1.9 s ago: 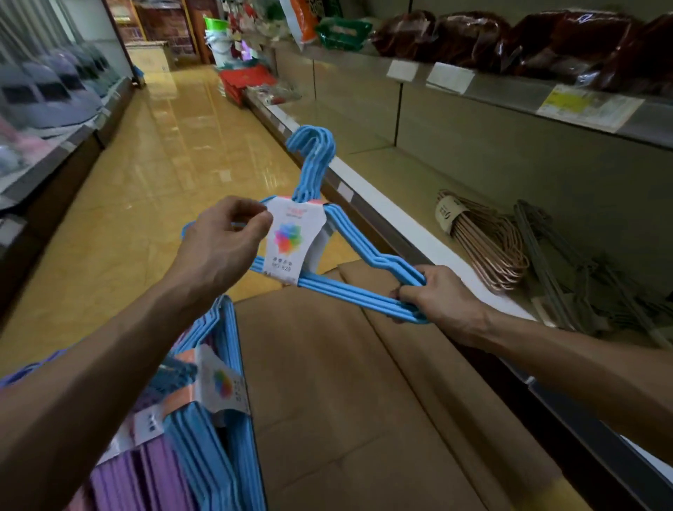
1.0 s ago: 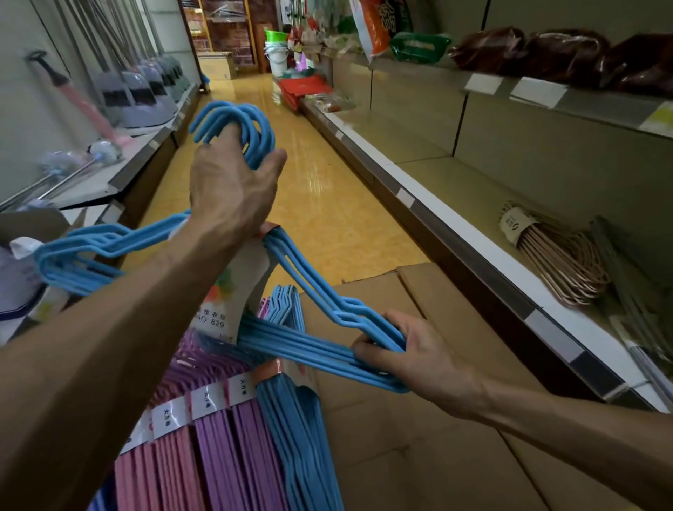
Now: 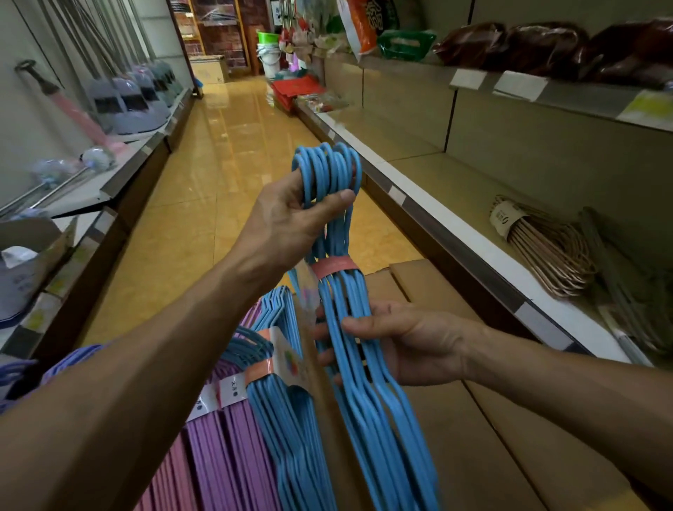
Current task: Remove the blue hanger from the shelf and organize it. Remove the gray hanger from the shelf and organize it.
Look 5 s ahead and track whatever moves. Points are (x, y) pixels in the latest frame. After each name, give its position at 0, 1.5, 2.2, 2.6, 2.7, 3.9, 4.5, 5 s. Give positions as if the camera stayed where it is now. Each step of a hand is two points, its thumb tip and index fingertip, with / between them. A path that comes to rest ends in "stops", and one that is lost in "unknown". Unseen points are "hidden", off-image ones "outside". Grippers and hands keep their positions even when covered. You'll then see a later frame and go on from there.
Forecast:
bundle of blue plastic hangers: (336, 295) (304, 367) (310, 365) stops
bundle of gray hangers with label: outside outside outside outside outside outside (656, 299) (477, 272)
left hand: (347, 197)/(348, 176) (288, 306)/(277, 272) (380, 272)/(379, 256) (435, 259)/(441, 248) (447, 253)/(452, 243) (655, 297)/(664, 295) (569, 240)/(551, 249) (387, 176)/(405, 190)
right hand: (342, 328)/(316, 320) (300, 402)/(298, 398) (425, 382)/(419, 379) (479, 348)/(468, 347) (506, 331)/(496, 330) outside (624, 351)/(658, 312) (461, 308)/(483, 272)

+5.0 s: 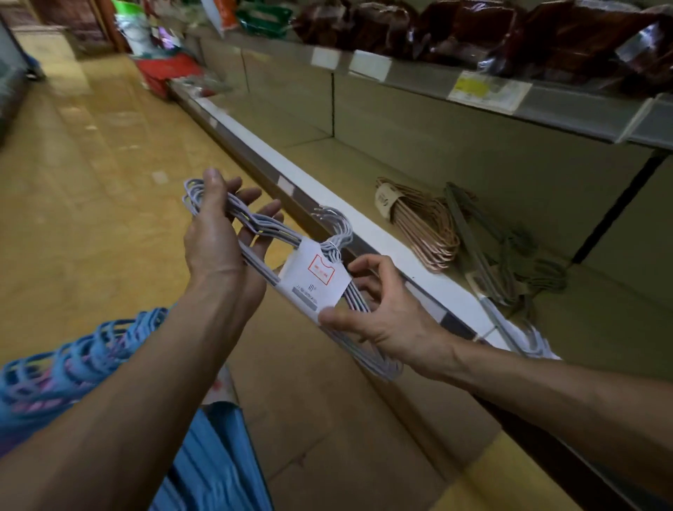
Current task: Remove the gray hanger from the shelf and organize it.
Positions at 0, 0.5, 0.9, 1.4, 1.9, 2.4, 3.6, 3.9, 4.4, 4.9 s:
bundle of gray hangers with label: (312, 279) (197, 329) (213, 316) (248, 337) (231, 387) (221, 391) (223, 382) stops
bundle of gray hangers without label: (482, 248) (482, 248) (482, 248) (482, 248) (482, 248) (482, 248) (482, 248) (482, 248) (495, 234) (466, 224)
left hand: (217, 172)/(248, 186) (66, 216)/(133, 228) (91, 222)/(107, 230) (124, 246)/(141, 248) (151, 259)/(163, 258) (153, 287)/(169, 286) (359, 268)/(370, 269) (402, 275)/(410, 275) (404, 289)/(413, 288) (379, 270)/(386, 268)
right hand: (320, 315)/(348, 267) (264, 346)/(239, 357) (270, 353)/(254, 344) (271, 378)/(259, 366) (238, 425)/(240, 400) (225, 425)/(227, 415) (479, 287)/(483, 284) (481, 274)/(489, 273) (496, 263)/(516, 235) (478, 253)/(483, 225)

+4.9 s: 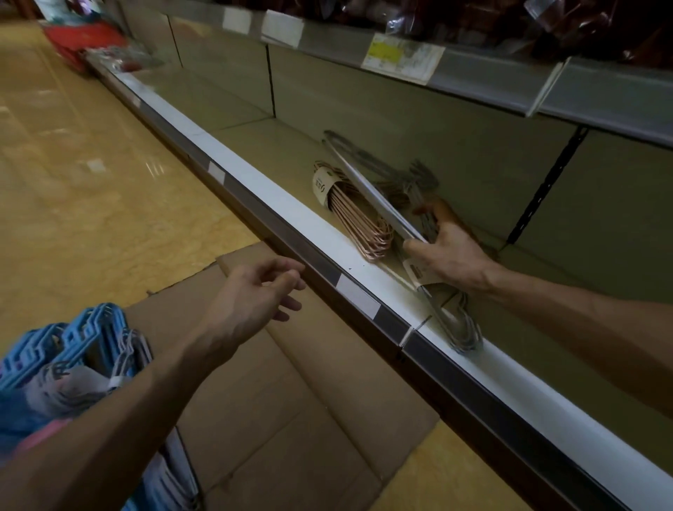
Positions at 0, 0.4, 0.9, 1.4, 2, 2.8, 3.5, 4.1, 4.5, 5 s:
bundle of gray hangers without label: (394, 211) (234, 230) (33, 317) (40, 366) (69, 384) (169, 367) (149, 408) (157, 410) stops
left hand: (294, 268)/(305, 265) (153, 236)/(154, 237) outside outside outside outside/(9, 285) outside/(7, 292) (37, 274)/(60, 269) (189, 254)/(202, 248) (325, 258)/(332, 257)
right hand: (406, 241)/(411, 211) (280, 289)/(289, 261) (113, 404)/(134, 337) (99, 371)/(91, 396) (110, 388)/(104, 385) (172, 380)/(166, 356) (139, 423)/(153, 395) (199, 386)/(198, 376) (332, 317)/(327, 311) (412, 302)/(444, 258)

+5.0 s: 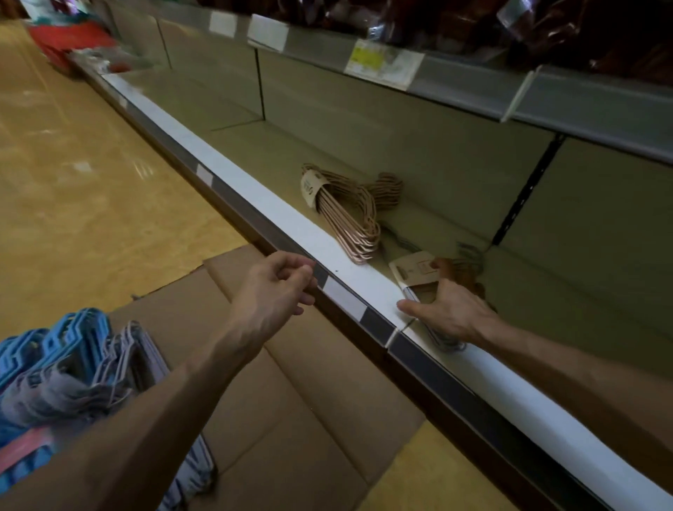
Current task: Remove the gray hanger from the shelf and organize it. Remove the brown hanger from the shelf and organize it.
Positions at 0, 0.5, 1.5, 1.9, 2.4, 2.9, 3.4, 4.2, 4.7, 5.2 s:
bundle of gray hangers with label: (419, 270) (439, 261) (193, 299) (92, 352) (71, 379) (202, 324) (207, 349) (171, 396) (165, 385) (165, 385)
left hand: (306, 261)/(314, 260) (339, 281)/(346, 278) (10, 208)/(85, 224) outside outside outside (27, 326)/(37, 310) (39, 384)/(41, 350) (54, 313)/(63, 293) (100, 256)/(114, 243)
right hand: (395, 304)/(427, 259) (423, 282)/(454, 258) (218, 371)/(245, 319) (123, 328)/(135, 344) (78, 329)/(65, 343) (209, 290)/(199, 295) (171, 335)/(186, 330) (100, 386)/(108, 373) (134, 350)/(154, 334) (286, 274)/(286, 268)

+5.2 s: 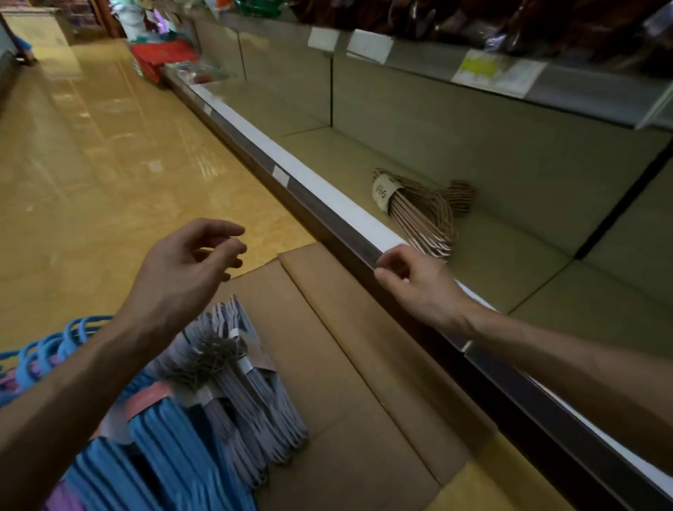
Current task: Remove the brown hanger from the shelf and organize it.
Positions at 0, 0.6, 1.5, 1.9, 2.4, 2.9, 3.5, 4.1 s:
bundle of pinkish-brown hangers: (419, 211) (417, 215) (368, 195) (240, 226) (171, 245) (215, 250) (302, 267) (305, 326)
left hand: (237, 237)/(245, 227) (304, 228)/(310, 216) (239, 216)/(221, 213) (178, 185)/(137, 218) (59, 210)/(42, 234) (134, 172)/(87, 162) (132, 207)/(87, 187) (179, 273)/(189, 271)
right hand: (376, 269)/(376, 263) (400, 224)/(428, 234) (391, 223)/(396, 219) (285, 265)/(284, 246) (216, 286)/(233, 242) (217, 286)/(218, 267) (294, 291)/(303, 290) (280, 330)/(314, 328)

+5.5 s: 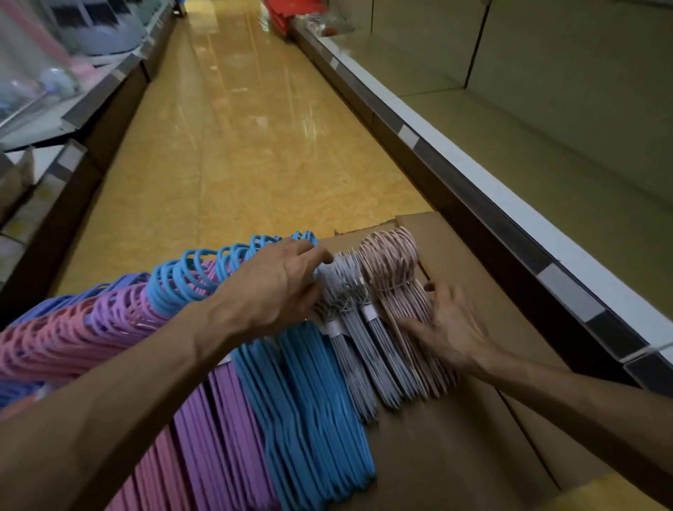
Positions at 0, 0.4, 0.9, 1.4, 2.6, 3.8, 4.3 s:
bundle of pinkish-brown hangers: (405, 311) (407, 312) (407, 312) (407, 312) (418, 311) (440, 240) (381, 247)
left hand: (319, 278)/(325, 259) (190, 301)/(203, 285) (6, 311)/(31, 293) (138, 289)/(158, 272) (399, 262)/(401, 222) (371, 207)/(350, 181) (303, 193)/(276, 183)
right hand: (398, 317)/(424, 287) (329, 380)/(337, 378) (251, 436)/(263, 437) (311, 402)/(320, 403) (398, 324)/(429, 275) (459, 265)/(467, 229) (412, 292)/(395, 247)

